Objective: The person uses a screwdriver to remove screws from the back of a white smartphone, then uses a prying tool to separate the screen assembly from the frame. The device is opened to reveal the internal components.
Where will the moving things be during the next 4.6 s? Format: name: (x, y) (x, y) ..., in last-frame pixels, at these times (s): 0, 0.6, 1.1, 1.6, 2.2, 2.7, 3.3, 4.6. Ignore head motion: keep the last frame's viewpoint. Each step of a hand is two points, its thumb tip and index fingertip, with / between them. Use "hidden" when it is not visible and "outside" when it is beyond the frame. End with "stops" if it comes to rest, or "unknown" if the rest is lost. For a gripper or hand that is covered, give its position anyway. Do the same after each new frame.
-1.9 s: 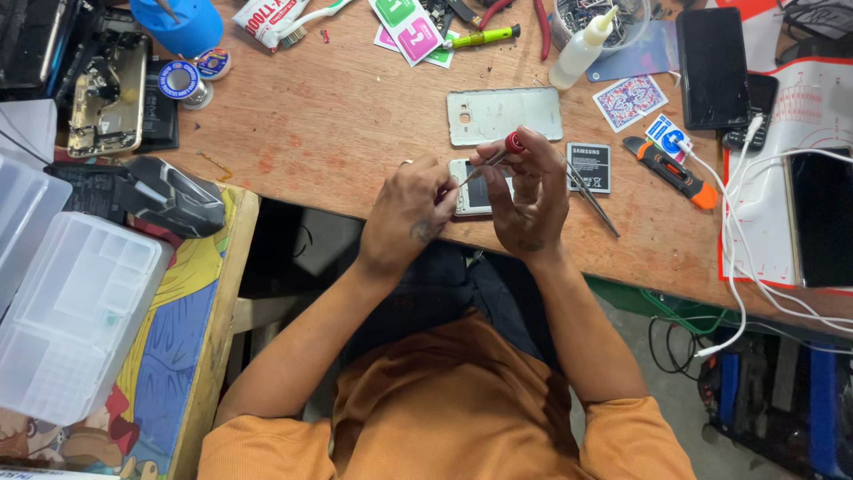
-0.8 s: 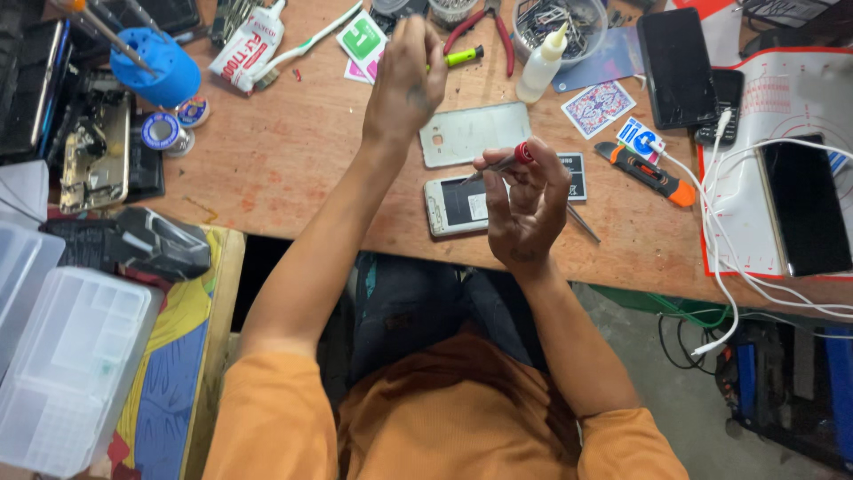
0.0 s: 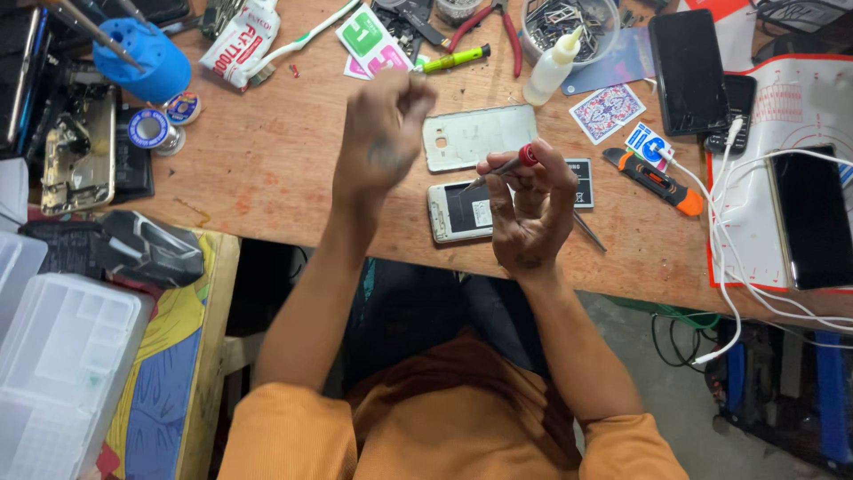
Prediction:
red-capped precision screwdriver: (501, 169) (425, 182) (425, 185) (426, 191) (428, 194) (431, 192) (428, 193) (446, 185)
left hand: (428, 99)/(427, 98) (444, 251)/(418, 191) (450, 252)/(416, 184) (451, 252)/(420, 183) (451, 253)/(419, 189) (449, 253)/(417, 192) (449, 255)/(414, 207) (423, 216)/(419, 211)
right hand: (489, 180)/(534, 143) (425, 197)/(436, 157) (423, 204)/(434, 163) (421, 201)/(424, 170) (421, 218)/(439, 173) (433, 196)/(440, 165) (434, 204)/(440, 172) (445, 194)/(469, 161)

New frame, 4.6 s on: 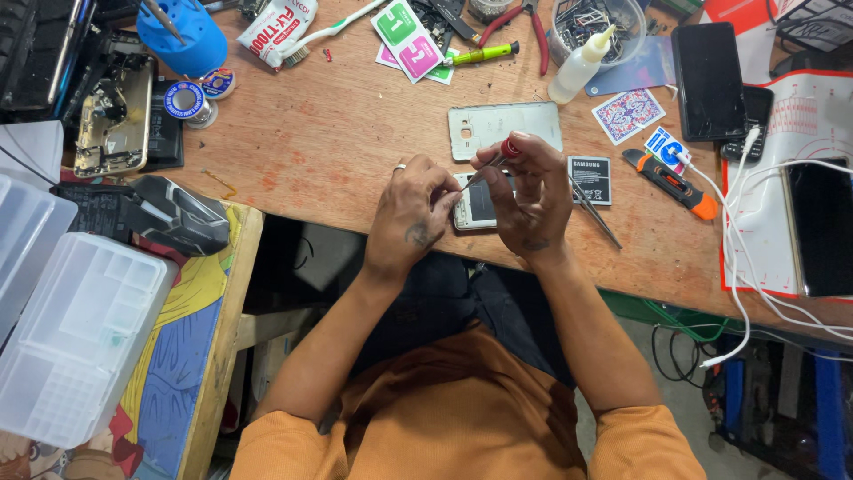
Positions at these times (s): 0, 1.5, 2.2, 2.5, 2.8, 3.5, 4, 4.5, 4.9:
red-capped precision screwdriver: (488, 164) (519, 150) (488, 152) (487, 152) (484, 152) (474, 163) (485, 150) (490, 147) (480, 143)
left hand: (459, 195)/(455, 190) (472, 111)/(474, 104) (484, 224)/(459, 158) stops
right hand: (484, 173)/(514, 140) (512, 158)/(555, 124) (484, 161)/(512, 127) (484, 161)/(511, 127) (481, 161)/(506, 127) (473, 173)/(489, 146) (481, 160)/(506, 125) (479, 147)/(516, 116) (460, 149)/(493, 118)

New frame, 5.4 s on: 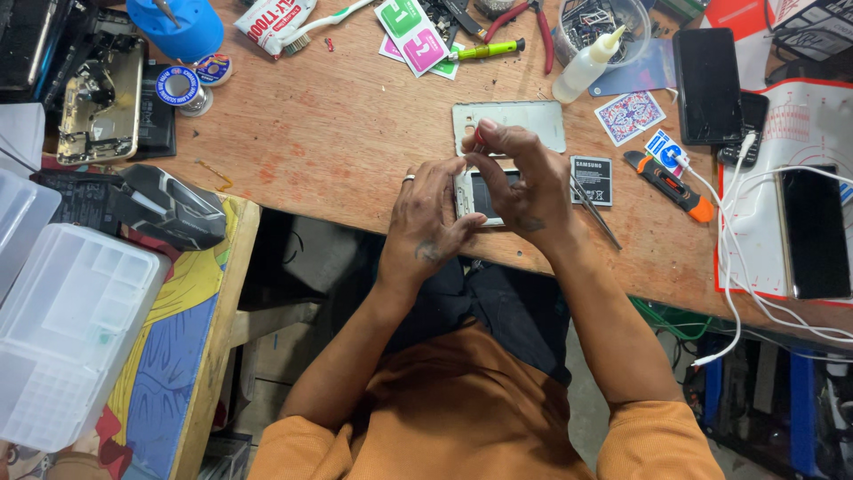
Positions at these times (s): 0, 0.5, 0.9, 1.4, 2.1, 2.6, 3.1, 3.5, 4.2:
red-capped precision screwdriver: (475, 149) (483, 147) (489, 154) (487, 153) (488, 153) (493, 151) (494, 148) (510, 147) (581, 133)
left hand: (489, 223)/(461, 159) (487, 226)/(463, 160) (488, 226)/(465, 161) (483, 211)/(468, 165) (483, 212)/(470, 171) (485, 213)/(469, 173) (468, 190)/(469, 172) (474, 180)/(465, 180) (517, 39)/(500, 44)
right hand: (469, 159)/(487, 127) (476, 166)/(498, 127) (476, 163)/(504, 129) (494, 156)/(505, 124) (474, 172)/(502, 129) (486, 153)/(508, 116) (490, 155)/(514, 118) (506, 150)/(540, 114) (580, 136)/(632, 105)

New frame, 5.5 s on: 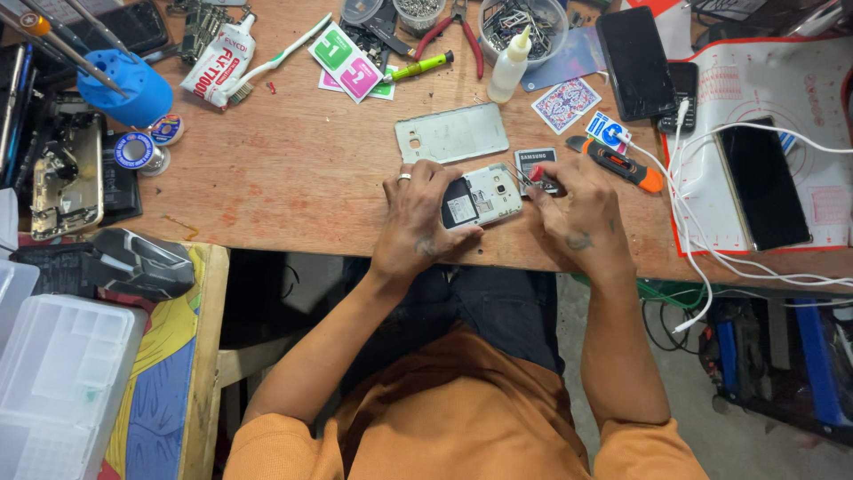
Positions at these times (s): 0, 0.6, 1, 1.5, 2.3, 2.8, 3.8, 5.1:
white smartphone: (469, 200) (454, 190) (445, 176) (454, 187) (417, 191) (418, 192) (419, 196) (426, 199)
red-capped precision screwdriver: (530, 177) (558, 176) (499, 196) (503, 190) (510, 181) stops
metal tweezers: (555, 194) (555, 194) (555, 194) (555, 194) (555, 194) (563, 180) (511, 226) (522, 173)
left hand: (493, 241)/(459, 174) (469, 221)/(432, 166) (473, 203)/(421, 165) (476, 214)/(432, 162) (435, 199)/(421, 160) (433, 197)/(424, 163) (434, 200)/(424, 161) (439, 207)/(432, 166)
right hand: (531, 187)/(538, 167) (552, 183)/(553, 163) (491, 198)/(498, 187) (486, 172)/(496, 134) (501, 193)/(507, 168) (563, 189)/(574, 185) (509, 193)/(507, 175) (492, 174)/(498, 166)

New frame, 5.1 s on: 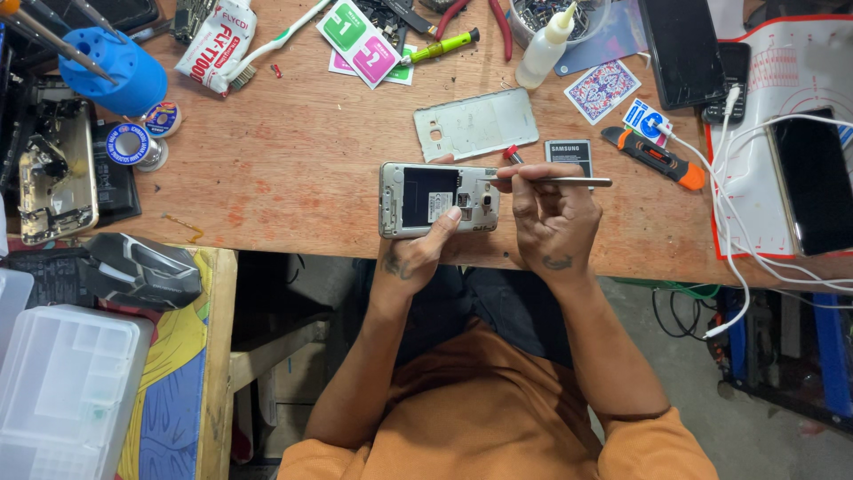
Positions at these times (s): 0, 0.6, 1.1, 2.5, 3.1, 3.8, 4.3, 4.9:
white smartphone: (439, 199) (435, 202) (432, 202) (435, 212) (435, 205) (404, 191) (422, 187) (397, 183)
red-capped precision screwdriver: (533, 181) (533, 181) (533, 181) (533, 181) (533, 181) (533, 181) (538, 171) (566, 171)
metal tweezers: (553, 181) (522, 218) (494, 241) (509, 219) (512, 146) (519, 194) (517, 185) (559, 166)
Samsung battery: (568, 163) (568, 163) (568, 163) (568, 163) (568, 163) (568, 163) (570, 153) (583, 133)
small white SIM card: hidden hidden hidden (476, 193) (482, 144) (359, 171) stops
left hand: (455, 211)/(447, 164) (456, 211)/(444, 179) (452, 213)/(444, 186) (448, 223)/(445, 198) (452, 213)/(437, 184) (391, 213)/(378, 157) (410, 205)/(387, 153) (374, 214)/(353, 166)
right hand: (515, 177)/(523, 167) (491, 202)/(501, 201) (475, 227)/(481, 223) (479, 194)/(480, 185) (499, 136)/(492, 125) (508, 200)/(513, 185) (525, 196)/(528, 177) (541, 174)/(554, 152)

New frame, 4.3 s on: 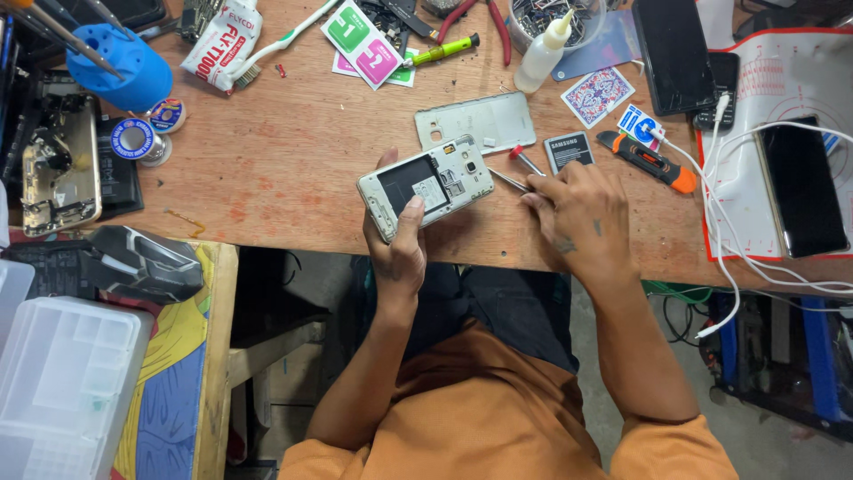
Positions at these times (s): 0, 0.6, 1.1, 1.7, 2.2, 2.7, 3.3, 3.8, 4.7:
white smartphone: (426, 188) (402, 184) (365, 190) (313, 195) (376, 181) (476, 171) (489, 154) (492, 163) (487, 164)
red-capped precision screwdriver: (540, 175) (567, 174) (587, 174) stops
metal tweezers: (520, 187) (560, 169) (570, 182) stops
white phone back cover: (475, 127) (475, 127) (442, 133) (383, 159) (369, 152) stops
Samsung battery: (570, 157) (583, 139) stops
left hand: (415, 205)/(393, 155) (380, 213)/(359, 167) (352, 230)/(320, 187) (295, 241)/(263, 197) (363, 225)/(327, 178) (415, 195)/(468, 178) (511, 198)/(461, 127) (467, 201)/(463, 164) (476, 210)/(472, 159)
right hand: (527, 198)/(529, 180) (543, 177)/(555, 156) (446, 180)/(455, 172) (406, 228)/(419, 176) (450, 189)/(448, 161) (495, 181)/(521, 126) (504, 176)/(502, 141) (512, 164)/(509, 126) (494, 179)/(497, 135)

